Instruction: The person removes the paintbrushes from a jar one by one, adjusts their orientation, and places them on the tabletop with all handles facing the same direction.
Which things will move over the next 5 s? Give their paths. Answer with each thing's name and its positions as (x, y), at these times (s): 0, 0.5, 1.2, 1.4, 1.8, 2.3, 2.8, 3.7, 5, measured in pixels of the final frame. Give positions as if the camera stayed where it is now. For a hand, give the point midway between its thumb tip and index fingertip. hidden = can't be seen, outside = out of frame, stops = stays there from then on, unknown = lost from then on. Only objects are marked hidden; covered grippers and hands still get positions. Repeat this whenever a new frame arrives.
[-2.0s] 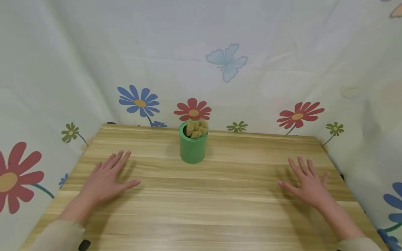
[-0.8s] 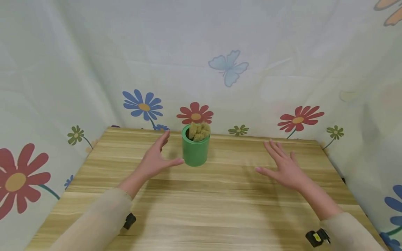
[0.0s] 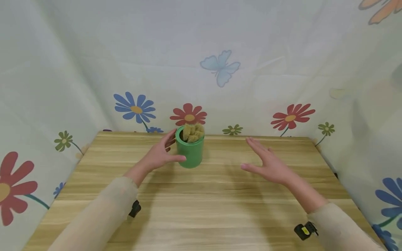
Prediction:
right hand: (239, 151) (225, 148) (210, 140) (207, 139) (202, 136) (198, 132) (192, 129) (203, 134) (197, 131)

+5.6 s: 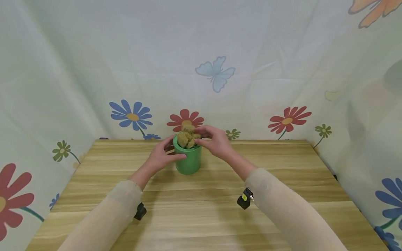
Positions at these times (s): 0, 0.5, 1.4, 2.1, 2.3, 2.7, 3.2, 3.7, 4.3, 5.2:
narrow orange-handled paintbrush: hidden (195, 142) (195, 134) (201, 125) (207, 122) (215, 136) (209, 171) (197, 193) (191, 208) (183, 212)
right hand: (191, 136) (193, 136) (197, 121) (213, 100) (221, 96) (225, 110) (213, 143) (198, 163) (189, 178) (182, 181)

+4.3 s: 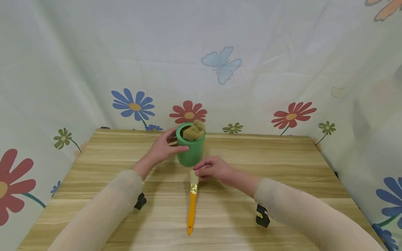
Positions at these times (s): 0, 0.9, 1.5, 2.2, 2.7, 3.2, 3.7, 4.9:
narrow orange-handled paintbrush: (193, 201) (184, 205) stops
right hand: (191, 171) (184, 174) (183, 174) (189, 171) (204, 164) (212, 150) (212, 134) (203, 122)

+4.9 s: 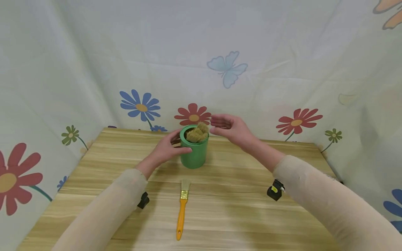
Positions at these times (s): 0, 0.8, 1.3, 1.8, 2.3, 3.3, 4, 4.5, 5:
narrow orange-handled paintbrush: hidden hidden hidden hidden hidden (202, 133) (212, 123) (225, 134) (217, 163)
right hand: (207, 124) (205, 129) (207, 134) (202, 136) (199, 133) (203, 123) (221, 102) (232, 109) (219, 137)

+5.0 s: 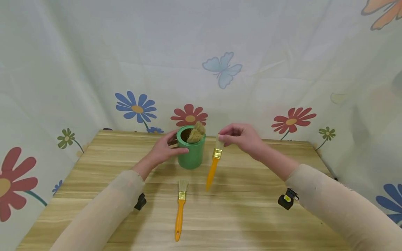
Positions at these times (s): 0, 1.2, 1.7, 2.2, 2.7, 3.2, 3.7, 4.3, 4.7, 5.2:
narrow orange-handled paintbrush: (214, 163) (199, 203) (199, 206) stops
right hand: (215, 137) (196, 175) (196, 178) (197, 178) (202, 159) (204, 142) (199, 141) (192, 137) (190, 137) (192, 131)

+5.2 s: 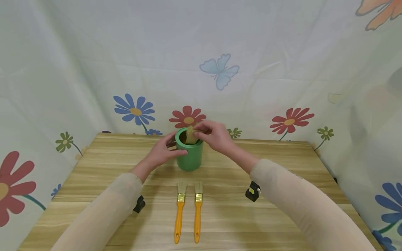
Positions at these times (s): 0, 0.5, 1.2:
wide orange-handled paintbrush: (196, 138) (193, 138) (207, 121)
right hand: (190, 133) (198, 120) (219, 100)

